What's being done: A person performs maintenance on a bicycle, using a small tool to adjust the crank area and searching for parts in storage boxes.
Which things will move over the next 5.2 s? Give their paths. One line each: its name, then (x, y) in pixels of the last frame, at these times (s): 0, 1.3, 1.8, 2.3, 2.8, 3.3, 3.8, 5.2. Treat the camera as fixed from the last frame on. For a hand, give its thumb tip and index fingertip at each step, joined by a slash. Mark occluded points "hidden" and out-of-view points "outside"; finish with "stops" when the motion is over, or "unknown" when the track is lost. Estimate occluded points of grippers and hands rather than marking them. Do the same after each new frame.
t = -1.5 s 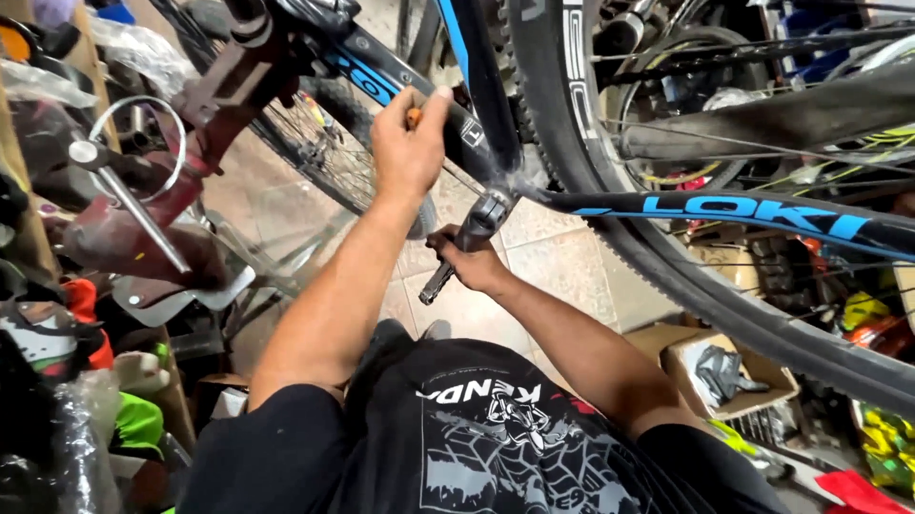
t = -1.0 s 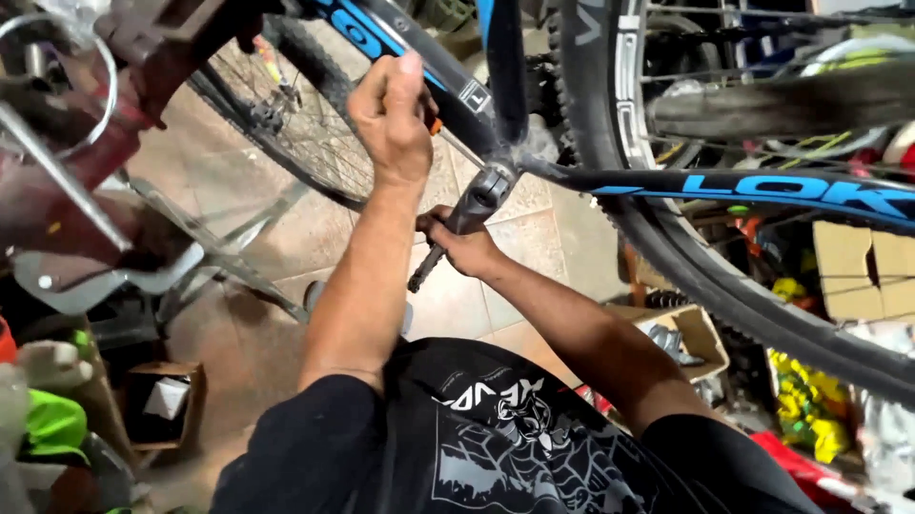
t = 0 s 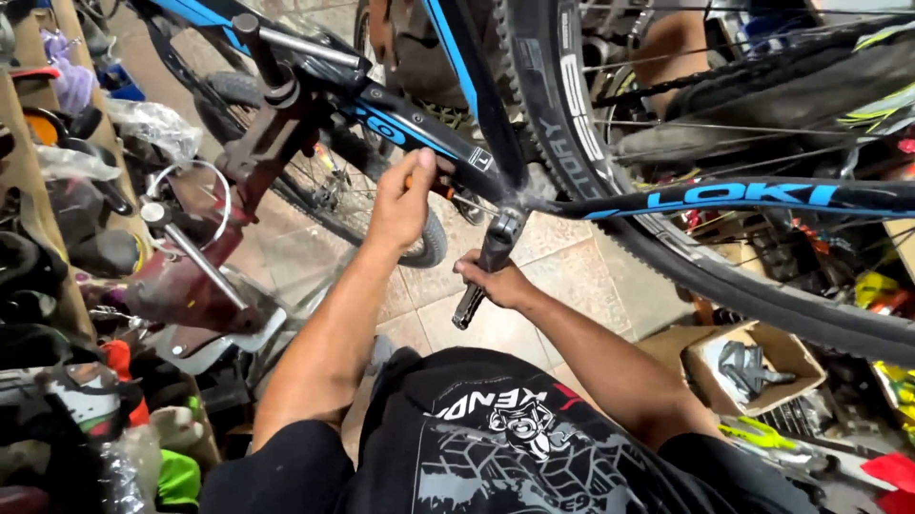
orange T-handle hex key: (433, 186) (455, 187) (461, 186) (453, 193) (450, 191) (447, 180) (449, 188) (519, 284)
bicycle crank arm with pedal: (490, 257) (477, 253) (477, 253) (472, 253) (469, 249) (468, 249) (467, 248) (494, 234)
left hand: (425, 151)/(448, 172) (471, 196)/(452, 174) (479, 200)/(459, 174) (466, 189)/(452, 186) (465, 183)/(463, 221) (475, 189)/(458, 234) (465, 195)/(453, 230) (493, 303)/(495, 286)
right hand: (457, 265)/(456, 268) (447, 261)/(446, 261) (447, 262)/(446, 264) (442, 257)/(443, 260) (435, 254)/(434, 258) (437, 260)/(434, 258) (436, 258)/(435, 255) (501, 299)/(497, 259)

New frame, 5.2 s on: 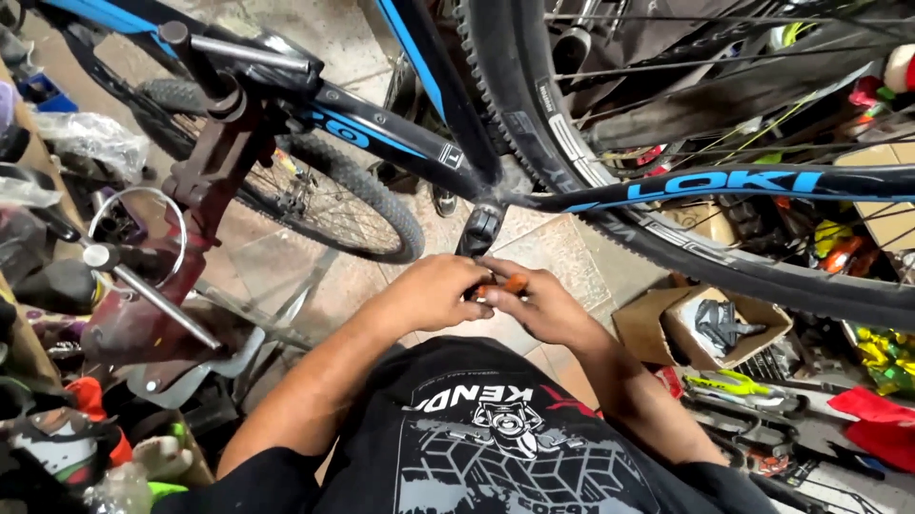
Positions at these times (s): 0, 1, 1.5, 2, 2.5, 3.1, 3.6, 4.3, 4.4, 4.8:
orange T-handle hex key: (508, 287) (554, 260) (551, 263) (543, 269) (540, 274) (533, 267) (531, 263) (545, 300) (533, 306) (556, 283)
bicycle crank arm with pedal: (478, 238) (469, 254) (468, 253) (457, 241) (461, 238) (459, 238) (458, 234) (416, 216) (416, 210) (422, 199)
left hand: (484, 309)/(484, 290) (492, 264)/(482, 253) (496, 264)/(479, 266) (478, 258)/(469, 252) (465, 252)/(461, 246) (457, 245)/(461, 244) (459, 244)/(459, 242) (435, 219)/(435, 217) (436, 211)/(439, 211) (465, 239)/(446, 230)
right hand: (491, 304)/(483, 263) (543, 261)/(542, 244) (531, 262)/(531, 248) (554, 241)/(531, 258) (549, 241)/(532, 270) (539, 236)/(536, 268) (533, 238)/(537, 270) (529, 283)/(523, 281) (520, 296)/(523, 290) (542, 285)/(539, 279)

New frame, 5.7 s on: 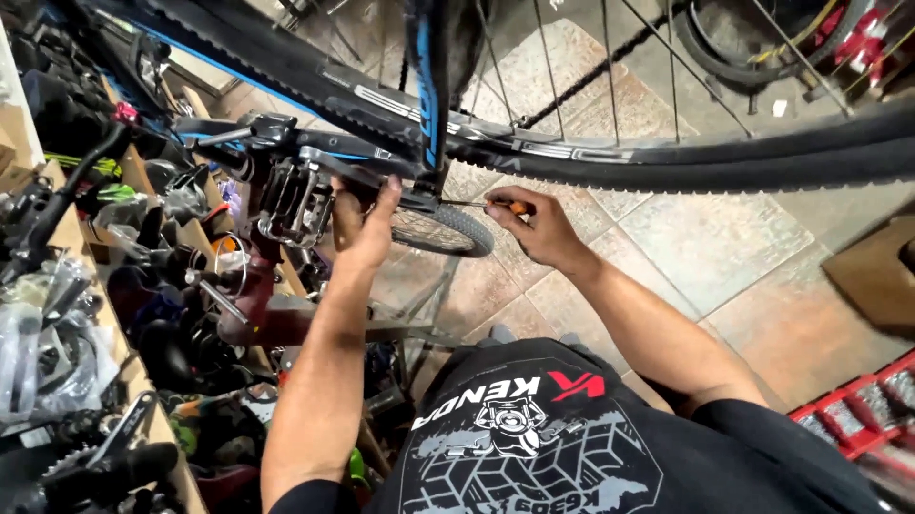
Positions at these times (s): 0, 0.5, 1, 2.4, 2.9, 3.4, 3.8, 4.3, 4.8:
orange T-handle hex key: (508, 207) (511, 210) (543, 209) (526, 214) (518, 204) (495, 211) (488, 217) (480, 215) (501, 199)
bicycle crank arm with pedal: (350, 177) (373, 179) (378, 193) (415, 182) (407, 186) (402, 192) (369, 177) (353, 171) (362, 170)
left hand: (398, 183)/(369, 177) (404, 175)/(405, 163) (394, 192)/(404, 179) (434, 186)/(421, 168) (433, 177)/(428, 159) (430, 182)/(433, 185) (414, 180)/(421, 187) (399, 169)/(402, 177) (409, 172)/(406, 183)
right hand: (491, 213)/(490, 198) (496, 212)/(492, 192) (514, 203)/(519, 188) (504, 209)/(503, 201) (494, 199)/(495, 202) (472, 210)/(482, 210) (461, 212)/(469, 206) (455, 211)/(470, 207) (480, 194)/(484, 211)

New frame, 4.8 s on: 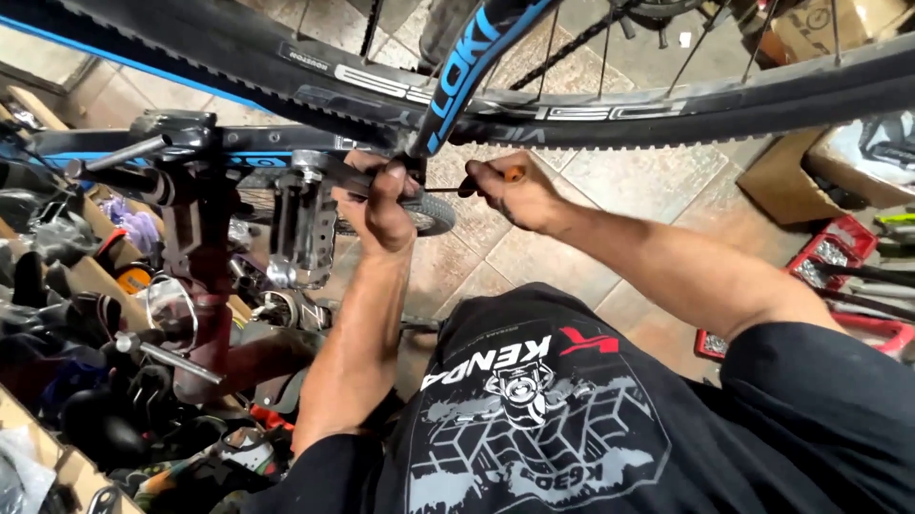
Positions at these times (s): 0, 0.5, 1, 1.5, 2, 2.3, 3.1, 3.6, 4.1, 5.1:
orange T-handle hex key: (495, 180) (496, 192) (491, 198) (490, 210) (494, 179) (496, 185) (491, 210) (499, 205) (496, 197) (502, 205)
bicycle crank arm with pedal: (340, 178) (337, 186) (339, 187) (333, 188) (337, 189) (339, 186) (377, 207) stops
left hand: (402, 171)/(398, 184) (404, 174)/(404, 188) (396, 176)/(395, 185) (389, 175)/(389, 183) (392, 171)/(393, 179) (395, 174)/(394, 180) (448, 197)/(451, 208) (444, 183)/(451, 198) (448, 190)/(452, 195) (444, 191)/(456, 187)
right hand: (471, 179)/(477, 196) (470, 188)/(471, 194) (464, 202)/(449, 197) (478, 218)/(455, 198) (473, 171)/(480, 186) (471, 182)/(477, 193) (483, 209)/(465, 172) (507, 214)/(498, 167) (506, 196)/(491, 219) (520, 199)/(503, 217)

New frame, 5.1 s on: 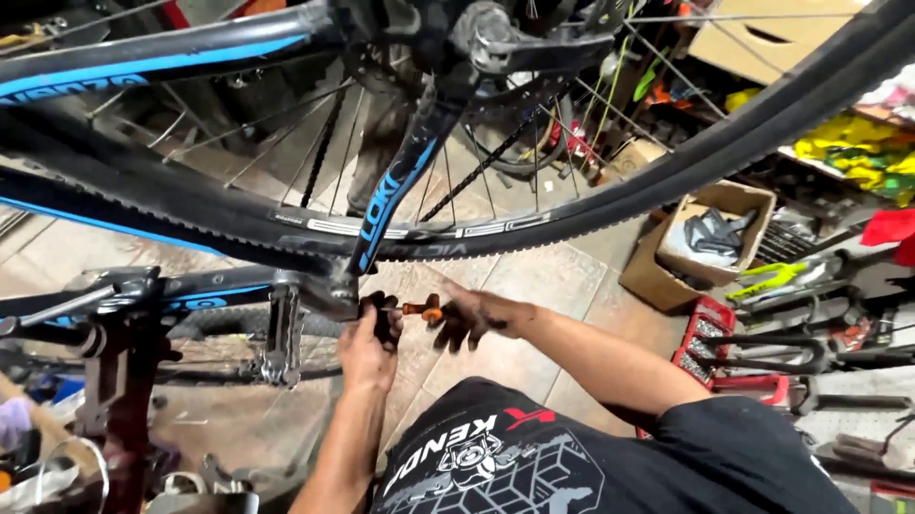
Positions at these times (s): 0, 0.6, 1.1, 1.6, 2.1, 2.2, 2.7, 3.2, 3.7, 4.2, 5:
orange T-handle hex key: (422, 308) (441, 308) (461, 286) (454, 287) (430, 270) (417, 272) (413, 278) (422, 282) (420, 286) (412, 303) (465, 293)
left hand: (370, 306)/(380, 301) (397, 293)/(408, 292) (421, 286)/(429, 284) (413, 283)/(420, 275) (393, 286)/(402, 278) (393, 283)/(399, 275) (394, 268)/(396, 263) (391, 275)/(389, 268) (397, 290)/(387, 285) (414, 289)/(412, 280) (453, 304)/(442, 285)
right hand: (434, 296)/(424, 317) (451, 319)/(437, 297) (473, 269)/(463, 302) (457, 276)/(448, 271) (443, 254)/(440, 268) (429, 269)/(428, 278) (434, 291)/(429, 284) (443, 289)/(445, 288) (433, 296)/(424, 278) (460, 314)/(446, 323) (490, 265)/(470, 301)

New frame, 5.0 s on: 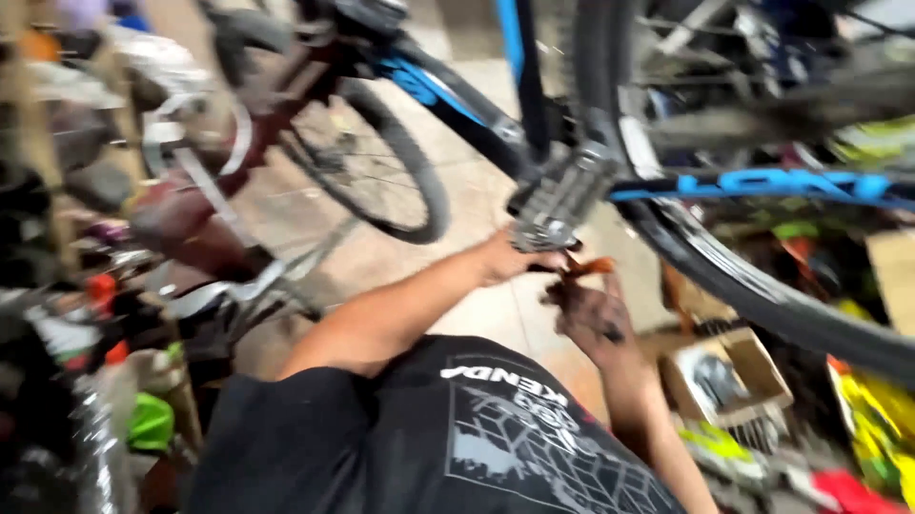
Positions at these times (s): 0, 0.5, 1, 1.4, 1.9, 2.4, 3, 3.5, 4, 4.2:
orange T-handle hex key: (582, 267) (577, 268) (568, 263) (569, 249) (567, 250) (566, 243) (567, 256) (590, 295) (626, 350) (641, 368)
small dark bolt: hidden hidden hidden hidden hidden hidden hidden (550, 252) (543, 285) (565, 333)
left hand: (582, 271)/(582, 247) (571, 248)/(556, 242) (555, 231)/(545, 220) (531, 223)/(528, 208) (528, 216)/(525, 199) (518, 213)/(516, 198) (512, 210)/(511, 201) (560, 260)/(563, 250) (560, 302)/(563, 294) (565, 340)/(558, 357)
right hand: (612, 263)/(565, 273) (574, 293)/(589, 267) (563, 297)/(562, 285) (610, 255)/(583, 247) (621, 260)/(564, 258) (605, 263)/(567, 265) (606, 257)/(584, 240) (596, 308)/(587, 290) (633, 364)/(624, 344) (640, 373)/(637, 359)

